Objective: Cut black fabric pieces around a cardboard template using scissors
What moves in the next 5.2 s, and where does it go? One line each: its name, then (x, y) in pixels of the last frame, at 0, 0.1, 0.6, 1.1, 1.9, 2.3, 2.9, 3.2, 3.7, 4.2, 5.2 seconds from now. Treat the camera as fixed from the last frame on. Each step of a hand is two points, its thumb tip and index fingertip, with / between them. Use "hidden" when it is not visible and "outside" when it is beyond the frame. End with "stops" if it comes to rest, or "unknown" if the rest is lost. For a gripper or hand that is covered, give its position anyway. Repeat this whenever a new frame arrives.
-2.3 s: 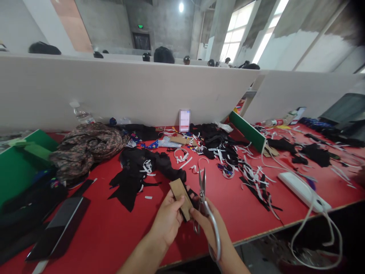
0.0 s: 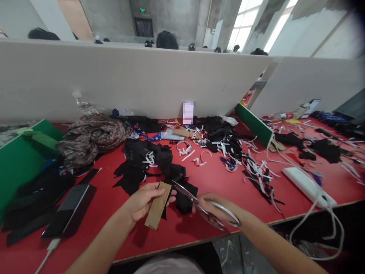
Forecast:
large silver scissors: (202, 205) (202, 205) (204, 202) (205, 203) (201, 201) (201, 200) (202, 199) (202, 199) (203, 199) (202, 198) (200, 197)
small black fabric piece: (166, 206) (166, 207) (165, 209) (166, 210) (169, 212) (169, 212) (170, 210) (169, 208) (169, 209) (171, 212) (171, 213)
left hand: (168, 190)/(171, 187) (168, 190)/(171, 187) (167, 190)/(170, 187) (168, 190)/(170, 187) (172, 190)/(175, 188) (173, 190)/(175, 188) (174, 189)/(177, 187) (173, 187)/(175, 186) (173, 188)/(176, 186) (175, 190)/(179, 187) (175, 191)/(178, 189)
right hand: (200, 200)/(196, 214) (200, 200)/(196, 214) (201, 199)/(199, 214) (203, 201)/(200, 215) (202, 194)/(197, 211) (201, 191)/(197, 210) (201, 191)/(198, 209) (202, 191)/(199, 210) (202, 192)/(200, 210) (202, 191)/(199, 209) (203, 189)/(198, 208)

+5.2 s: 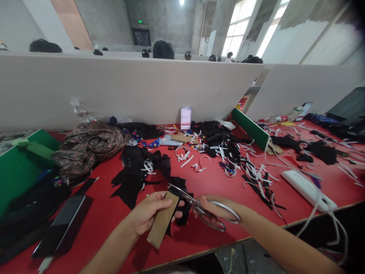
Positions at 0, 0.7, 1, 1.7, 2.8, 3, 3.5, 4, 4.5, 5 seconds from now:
large silver scissors: (200, 205) (199, 205) (198, 205) (197, 204) (196, 189) (189, 184) (188, 184) (191, 184) (192, 178) (193, 171)
rectangular cardboard template: (163, 219) (162, 221) (162, 223) (162, 224) (169, 202) (170, 189) (173, 186) (179, 189) (182, 191) (185, 192)
small black fabric piece: (171, 225) (170, 227) (170, 229) (169, 231) (176, 198) (175, 179) (165, 182) (170, 187) (166, 185) (178, 190)
left hand: (174, 201)/(178, 198) (174, 202)/(179, 199) (175, 204)/(180, 201) (175, 205)/(181, 201) (173, 188)/(174, 184) (170, 176)/(171, 172) (165, 172)/(172, 169) (172, 177)/(173, 175) (164, 174)/(171, 170) (180, 197)/(185, 184)
right hand: (202, 197)/(198, 217) (201, 197)/(197, 217) (201, 196)/(197, 216) (202, 195)/(196, 216) (189, 190)/(188, 194) (179, 189)/(178, 183) (176, 188)/(176, 183) (179, 188)/(182, 179) unknown

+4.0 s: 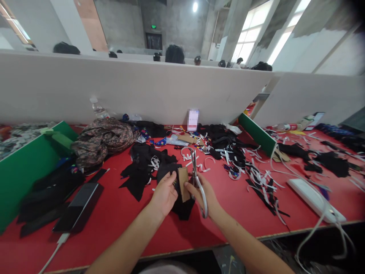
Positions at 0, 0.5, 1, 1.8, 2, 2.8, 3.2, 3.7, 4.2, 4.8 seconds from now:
large silver scissors: (196, 180) (198, 174) (199, 168) (200, 182) (203, 189) (208, 203) stops
small black fabric piece: (176, 181) (173, 179) (184, 184) (179, 177) (174, 175) stops
left hand: (179, 171)/(180, 170) (171, 168)/(177, 166) (186, 190)/(191, 180) (177, 174)/(174, 169) (177, 175)/(171, 162) (185, 180)/(173, 161) stops

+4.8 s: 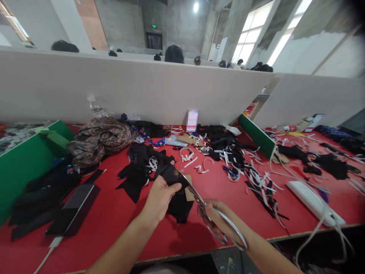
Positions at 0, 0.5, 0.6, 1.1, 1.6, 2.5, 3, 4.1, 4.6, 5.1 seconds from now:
right hand: (206, 203)/(203, 217) (209, 203)/(209, 224) (209, 203)/(208, 224) (208, 204)/(202, 220) (208, 203)/(201, 220) (205, 202)/(201, 220) (205, 202)/(199, 218) (203, 203)/(200, 217) (204, 205)/(200, 218) (195, 219)/(201, 216)

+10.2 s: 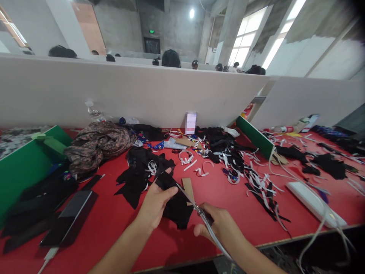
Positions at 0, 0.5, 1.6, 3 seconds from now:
right hand: (191, 232)/(199, 217) (189, 230)/(199, 218) (188, 224)/(198, 215) (191, 217)/(199, 210)

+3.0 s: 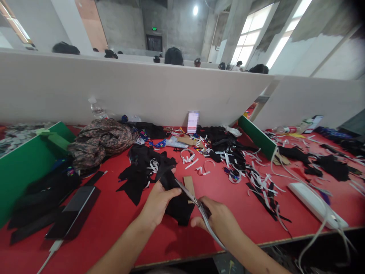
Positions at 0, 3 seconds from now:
large silver scissors: (199, 207) (216, 190)
left hand: (181, 189)/(174, 169) (165, 166)/(175, 169)

